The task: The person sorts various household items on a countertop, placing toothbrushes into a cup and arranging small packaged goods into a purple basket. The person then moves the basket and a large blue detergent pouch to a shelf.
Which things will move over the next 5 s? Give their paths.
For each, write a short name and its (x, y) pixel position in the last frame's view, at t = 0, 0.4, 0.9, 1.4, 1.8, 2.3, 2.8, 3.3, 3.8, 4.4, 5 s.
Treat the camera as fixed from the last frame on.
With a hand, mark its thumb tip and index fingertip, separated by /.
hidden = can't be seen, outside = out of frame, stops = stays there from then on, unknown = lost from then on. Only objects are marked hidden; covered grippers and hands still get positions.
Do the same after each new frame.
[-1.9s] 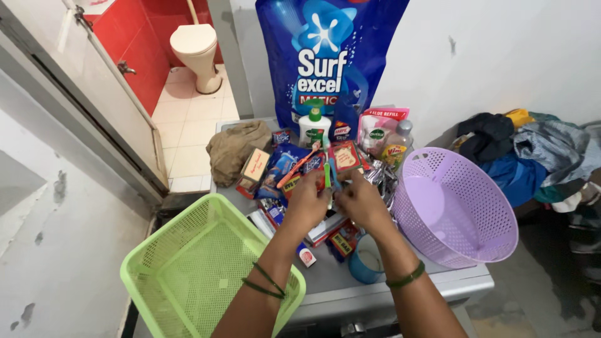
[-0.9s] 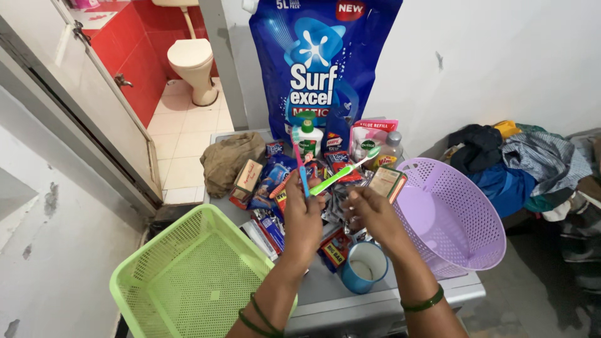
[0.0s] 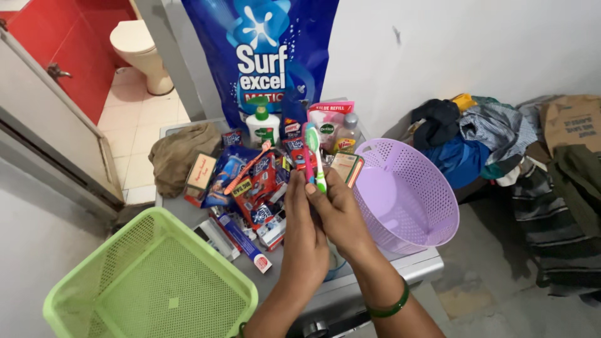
green and white toothbrush: (319, 169) (314, 169) (296, 168) (337, 165) (382, 166) (357, 205) (327, 231) (335, 232) (300, 195) (181, 143) (157, 173)
pink and blue toothbrush: (309, 169) (305, 171) (289, 172) (328, 162) (373, 166) (350, 202) (321, 229) (335, 221) (307, 180) (188, 132) (165, 163)
orange toothbrush: (247, 168) (247, 168) (255, 150) (324, 129) (383, 159) (352, 206) (323, 231) (331, 237) (291, 236) (152, 161) (142, 186)
blue cup: (335, 264) (335, 264) (335, 264) (335, 264) (335, 264) (330, 246) (330, 249) (331, 248) (296, 224) (183, 178) (175, 189)
left hand: (314, 216)/(300, 173) (258, 165)/(244, 138) (250, 170)/(250, 157) (300, 172)/(314, 135) (347, 210)/(361, 170) (335, 266)/(314, 223) (345, 272)/(314, 223) (337, 276)/(324, 231) (251, 273)/(243, 217) (138, 235)/(126, 210) (151, 219)/(137, 194)
right hand: (308, 185)/(302, 171) (301, 170)/(297, 165) (283, 170)/(281, 160) (326, 161)/(321, 153) (375, 163)/(367, 159) (344, 207)/(338, 201) (342, 247)/(336, 219) (340, 270)/(338, 222) (297, 250)/(302, 198) (164, 182)/(181, 139) (162, 204)/(163, 166)

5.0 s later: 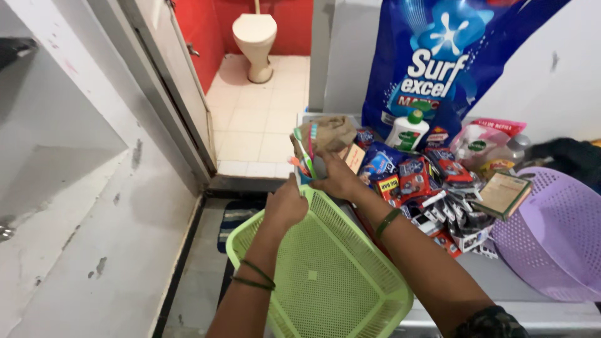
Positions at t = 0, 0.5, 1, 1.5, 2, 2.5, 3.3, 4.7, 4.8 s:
blue cup: (311, 174) (318, 187) stops
red, green and cream soap box: (502, 195) (502, 195) (502, 195) (502, 195) (502, 195) (512, 191) (543, 191) (532, 202) (522, 204)
left hand: (303, 197)/(292, 171) (308, 201)/(294, 178) (340, 214)/(322, 181) (491, 251)/(486, 206) (530, 280)/(530, 240) (518, 218)/(520, 187) (559, 217)/(542, 180) (534, 226)/(525, 192) (532, 223)/(526, 188)
right hand: (311, 185)/(316, 151) (317, 197)/(332, 156) (386, 233)/(398, 183) (496, 260)/(514, 222) (567, 266)/(559, 249) (536, 224)/(533, 205) (555, 193)/(554, 170) (543, 220)/(535, 189) (531, 220)/(523, 191)

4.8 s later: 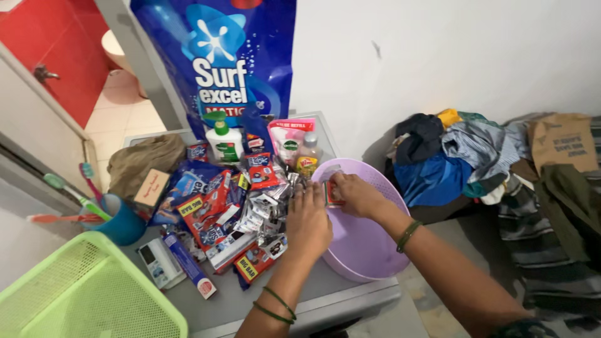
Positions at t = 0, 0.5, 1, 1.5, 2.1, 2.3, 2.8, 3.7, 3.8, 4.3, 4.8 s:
red, green and cream soap box: (333, 193) (336, 197) (339, 204) stops
red and blue Surf Excel bar: hidden hidden (215, 187) (215, 187) (216, 201) (217, 205) (262, 205) (338, 194) (336, 194) (335, 195) (345, 196)
left hand: (324, 215)/(315, 182) (326, 210)/(317, 180) (206, 221)/(193, 192) (212, 244)/(198, 205) (213, 228)/(188, 205) (199, 224)/(201, 208) (256, 223)/(234, 191) (330, 214)/(321, 180) (333, 217)/(324, 183) (327, 219)/(318, 184) (224, 232)/(207, 200)
right hand: (341, 208)/(332, 181) (336, 207)/(331, 178) (256, 212)/(256, 189) (233, 217)/(230, 193) (222, 220)/(208, 206) (229, 226)/(215, 209) (282, 246)/(269, 209) (349, 203)/(340, 178) (346, 203)/(337, 178) (324, 193)/(320, 169) (233, 230)/(215, 203)

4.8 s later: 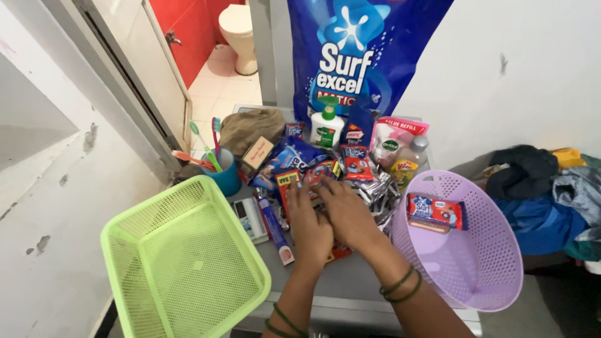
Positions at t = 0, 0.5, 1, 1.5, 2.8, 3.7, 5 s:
red and blue Surf Excel bar: (319, 175) (317, 182) (366, 193) (500, 189) (436, 196) stops
left hand: (314, 213)/(305, 179) (306, 195)/(298, 180) (355, 188)/(359, 179) (440, 203)/(426, 171) (420, 227)/(421, 191) (296, 202)/(288, 166) (345, 188)/(340, 156)
right hand: (324, 213)/(315, 183) (331, 201)/(323, 182) (381, 226)/(378, 199) (499, 215)/(515, 187) (441, 237)/(440, 223) (313, 189)/(314, 178) (374, 174)/(382, 165)

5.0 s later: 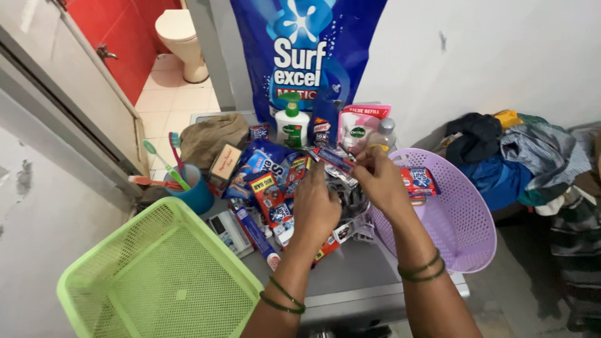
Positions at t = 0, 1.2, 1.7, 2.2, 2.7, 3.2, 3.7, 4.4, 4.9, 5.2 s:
red and blue Surf Excel bar: (335, 161) (401, 219) (402, 219) (412, 229) stops
strip of silver sachets: (340, 177) (340, 177) (340, 177) (340, 177) (336, 163) (335, 191) (346, 237) (346, 199) (353, 219) (355, 232)
left hand: (330, 188)/(320, 157) (397, 215)/(384, 188) (398, 216)/(385, 188) (358, 204)/(352, 170) (335, 222)/(325, 193) (342, 230)/(332, 203) (331, 221)/(352, 223) (344, 221)/(341, 222) (342, 212)/(342, 216) (341, 210)/(338, 205)
right hand: (355, 169)/(361, 159) (404, 230)/(412, 221) (405, 236)/(405, 227) (400, 190)/(400, 176) (344, 181)/(349, 170) (359, 222)/(364, 207) (346, 259)/(355, 236) (368, 215)/(356, 184) (352, 225)/(360, 211) (352, 261)/(354, 255)

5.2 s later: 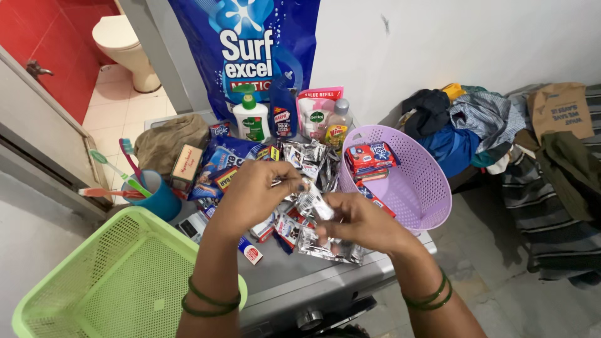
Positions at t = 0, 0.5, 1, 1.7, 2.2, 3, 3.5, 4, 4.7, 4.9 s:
strip of silver sachets: (316, 205) (330, 172) (327, 163) (320, 167) (358, 153) (327, 184) (337, 165) (381, 186) (349, 168) (363, 157)
left hand: (300, 186)/(297, 182) (318, 186)/(332, 182) (337, 204)/(331, 175) (322, 185)/(324, 179) (330, 212)/(333, 198) (328, 198)/(331, 174) (334, 151)/(328, 133) (335, 200)/(375, 208) (361, 180)/(353, 166) (353, 179)/(368, 174)
right hand: (317, 231)/(319, 226) (332, 169)/(320, 155) (325, 152)/(329, 153) (325, 168)/(355, 130) (354, 161)/(346, 154) (344, 158)/(330, 132) (342, 201)/(331, 177) (380, 168)/(376, 152) (353, 198)/(347, 176) (366, 181)/(367, 171)

